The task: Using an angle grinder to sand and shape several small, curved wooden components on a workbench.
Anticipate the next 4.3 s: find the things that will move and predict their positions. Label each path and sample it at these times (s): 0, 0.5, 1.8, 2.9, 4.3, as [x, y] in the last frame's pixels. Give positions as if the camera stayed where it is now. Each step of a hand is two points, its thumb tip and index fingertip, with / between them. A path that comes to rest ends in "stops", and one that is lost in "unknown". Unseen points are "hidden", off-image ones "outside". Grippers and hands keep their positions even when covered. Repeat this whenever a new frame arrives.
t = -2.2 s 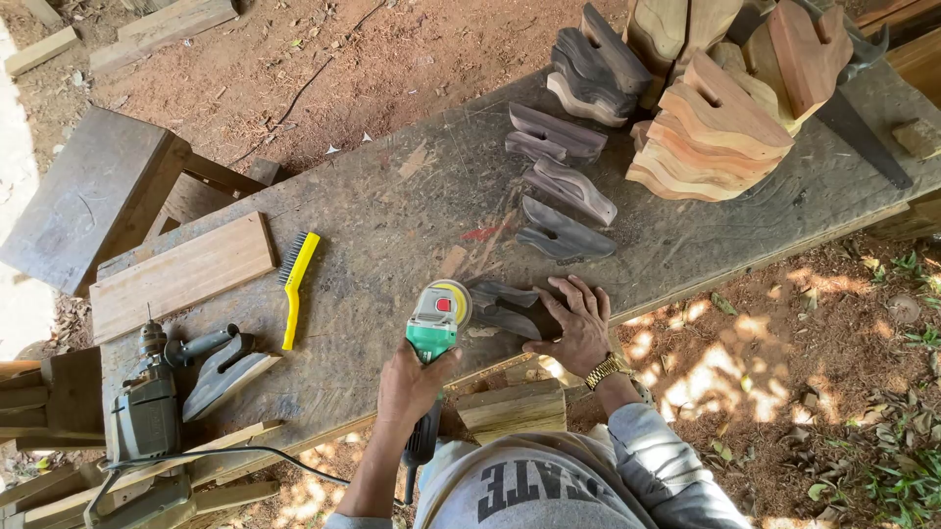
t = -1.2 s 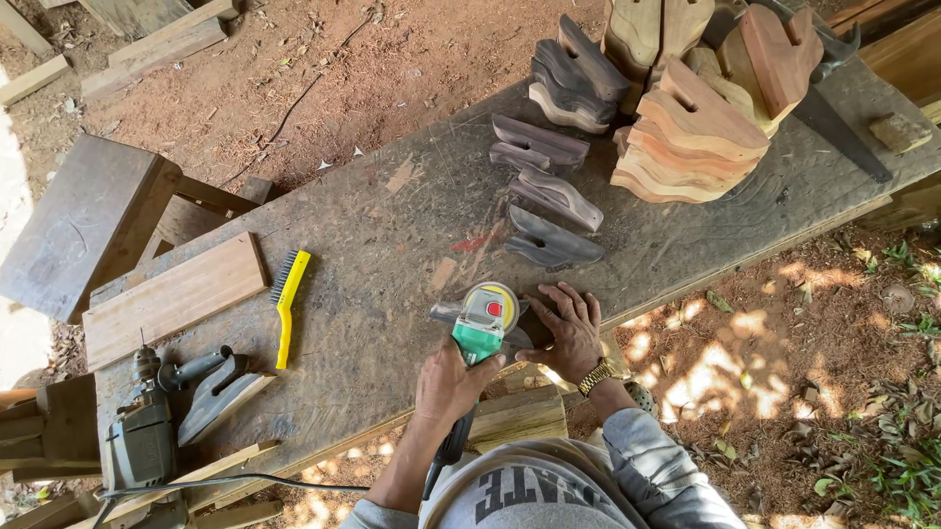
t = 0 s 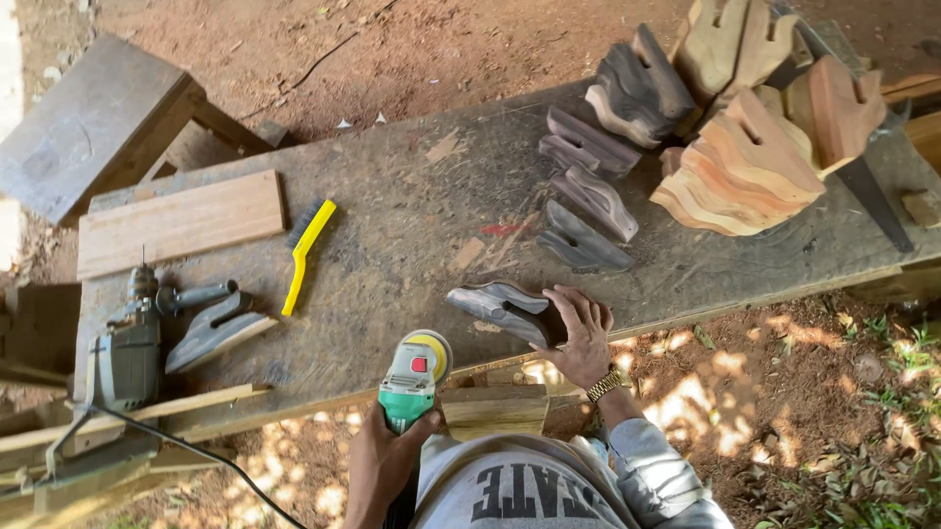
green angle grinder: [404, 403] [406, 409] [522, 359] [533, 355] [506, 343]
dark curved wooden piece: [507, 312] [500, 309] [586, 341] [598, 336] [508, 278]
left hand: [435, 421]/[414, 412] [433, 429]/[411, 419] [542, 391]/[529, 360] [552, 387]/[532, 362] [531, 372]/[496, 356]
right hand: [521, 353]/[545, 293] [509, 350]/[539, 286] [579, 355]/[599, 336] [588, 346]/[601, 323] [547, 317]/[557, 298]

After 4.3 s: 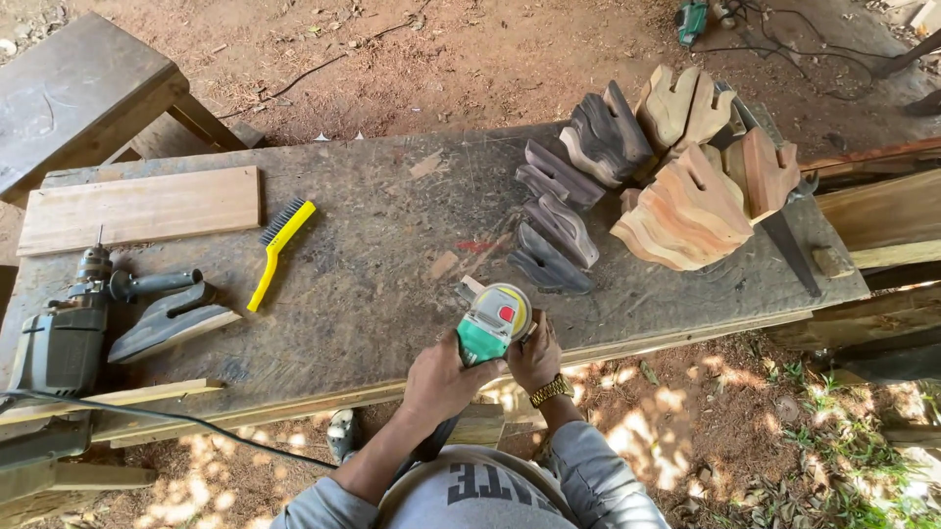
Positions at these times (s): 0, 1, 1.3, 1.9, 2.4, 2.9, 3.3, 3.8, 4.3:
dark curved wooden piece: [478, 292] [477, 295] [471, 290] [474, 291] [513, 324] [473, 294] [519, 328] [476, 295] [520, 328]

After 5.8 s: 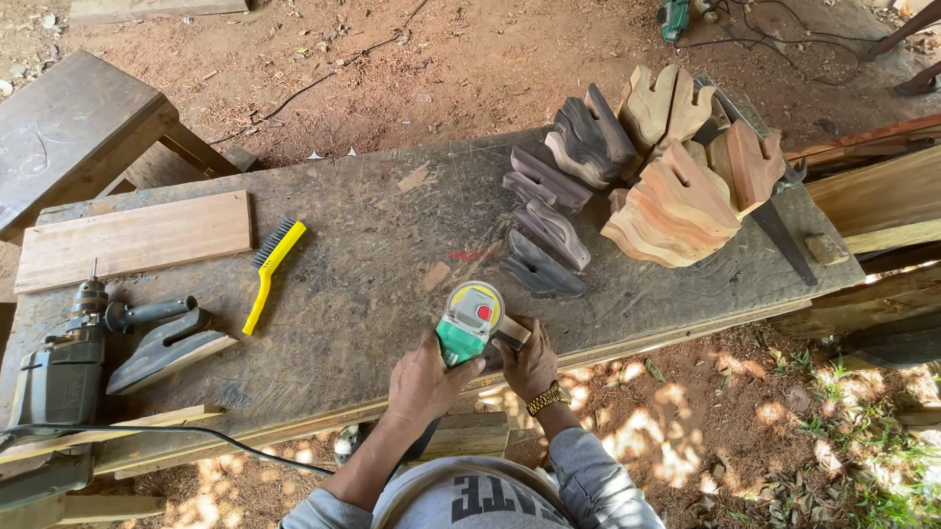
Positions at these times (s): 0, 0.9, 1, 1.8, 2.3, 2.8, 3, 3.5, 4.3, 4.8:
green angle grinder: [460, 341] [441, 326] [441, 327] [466, 345] [457, 336] [504, 384] [499, 375] [487, 355] [480, 362] [485, 373]
dark curved wooden piece: [509, 331] [501, 325] [503, 326] [511, 333] [530, 347] [557, 376] [552, 374] [544, 372] [542, 379] [545, 381]
left hand: [481, 366]/[445, 359] [465, 343]/[441, 341] [466, 345]/[438, 342] [481, 368]/[450, 335] [475, 358]/[459, 350] [520, 409]/[490, 385] [516, 401]/[497, 381] [505, 377]/[496, 369] [502, 383]/[483, 376] [504, 397]/[488, 386]
right hand: [492, 341]/[513, 323] [493, 340]/[513, 323] [493, 341]/[515, 323] [496, 340]/[517, 320] [537, 370]/[556, 349] [549, 386]/[565, 364] [542, 385]/[561, 362] [537, 387]/[556, 369] [541, 393]/[556, 371] [544, 399]/[556, 369]

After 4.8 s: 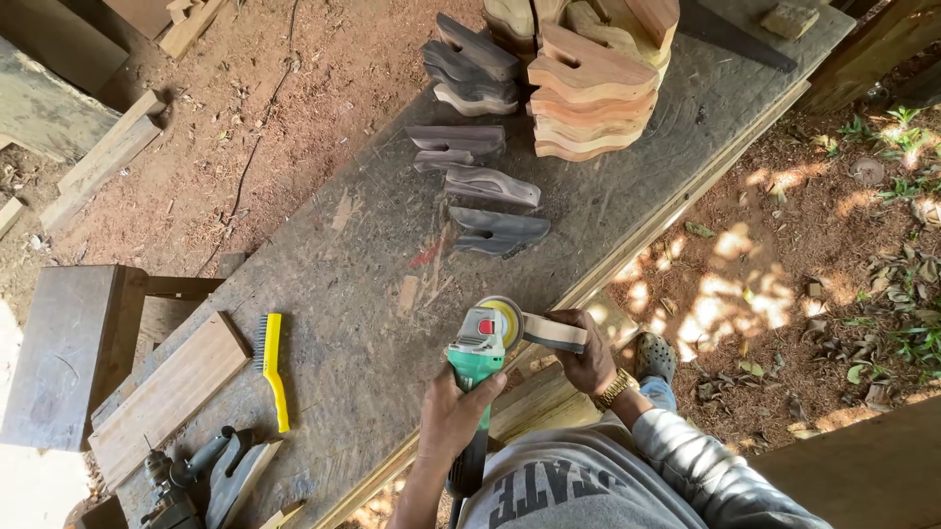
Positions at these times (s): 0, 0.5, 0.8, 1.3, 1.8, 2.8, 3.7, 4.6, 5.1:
green angle grinder: [473, 366] [473, 362] [473, 362] [477, 361] [498, 372] [479, 363] [475, 365] [463, 362] [449, 357]
left hand: [499, 380]/[485, 373] [497, 377]/[481, 371] [497, 376]/[482, 370] [500, 373]/[483, 367] [520, 386]/[489, 375] [505, 375]/[487, 368] [499, 376]/[473, 369] [488, 369]/[458, 366] [476, 365]/[453, 362]

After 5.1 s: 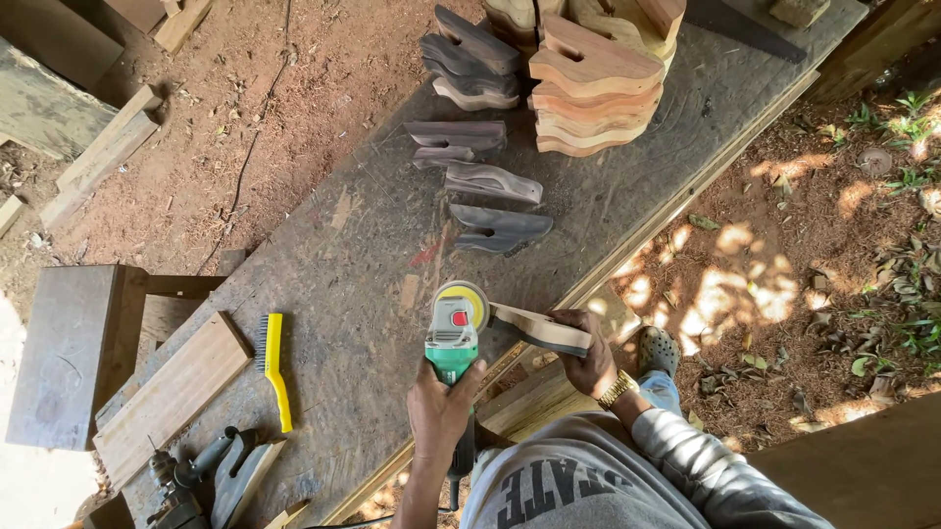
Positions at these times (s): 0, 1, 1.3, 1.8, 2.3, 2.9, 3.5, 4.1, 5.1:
green angle grinder: [450, 360] [453, 362] [458, 363] [450, 364] [448, 373] [472, 363] [473, 368] [463, 365] [465, 363]
left hand: [478, 368]/[455, 364] [477, 373]/[465, 370] [483, 374]/[466, 358] [475, 372]/[458, 362] [474, 385]/[460, 381] [495, 377]/[464, 370] [496, 383]/[474, 369] [489, 377]/[465, 368] [500, 370]/[472, 372]
right hand: [551, 344]/[554, 316] [552, 343]/[554, 315] [552, 343]/[555, 316] [547, 350]/[553, 321] [545, 364]/[546, 327] [547, 364]/[554, 334] [551, 371]/[549, 339] [551, 373]/[545, 339] [549, 376]/[542, 335]

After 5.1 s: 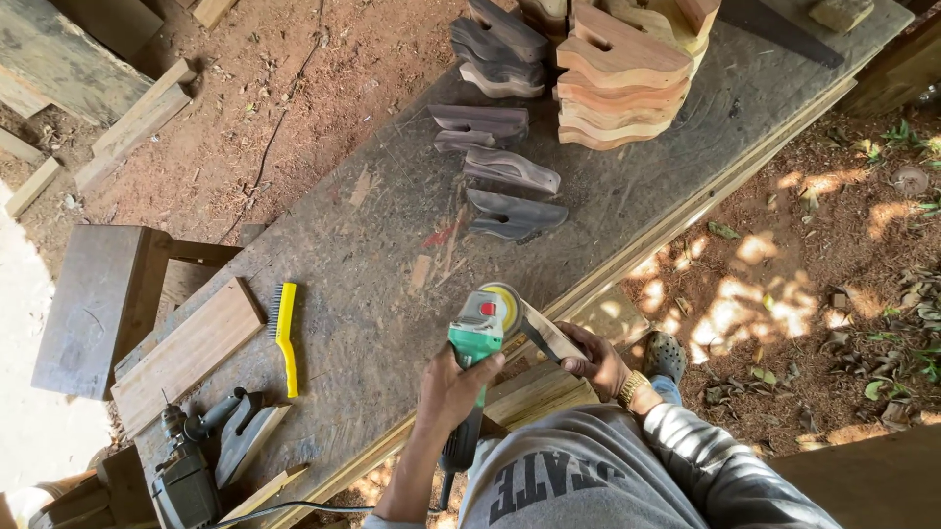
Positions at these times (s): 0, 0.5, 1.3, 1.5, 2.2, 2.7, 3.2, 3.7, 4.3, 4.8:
left hand: [508, 354]/[480, 356] [499, 352]/[474, 349] [502, 359]/[482, 361] [501, 359]/[479, 360] [489, 363]/[470, 354] [498, 359]/[481, 347] [496, 360]/[487, 356] [501, 347]/[487, 351] [497, 343]/[485, 350] [504, 368]/[494, 365]

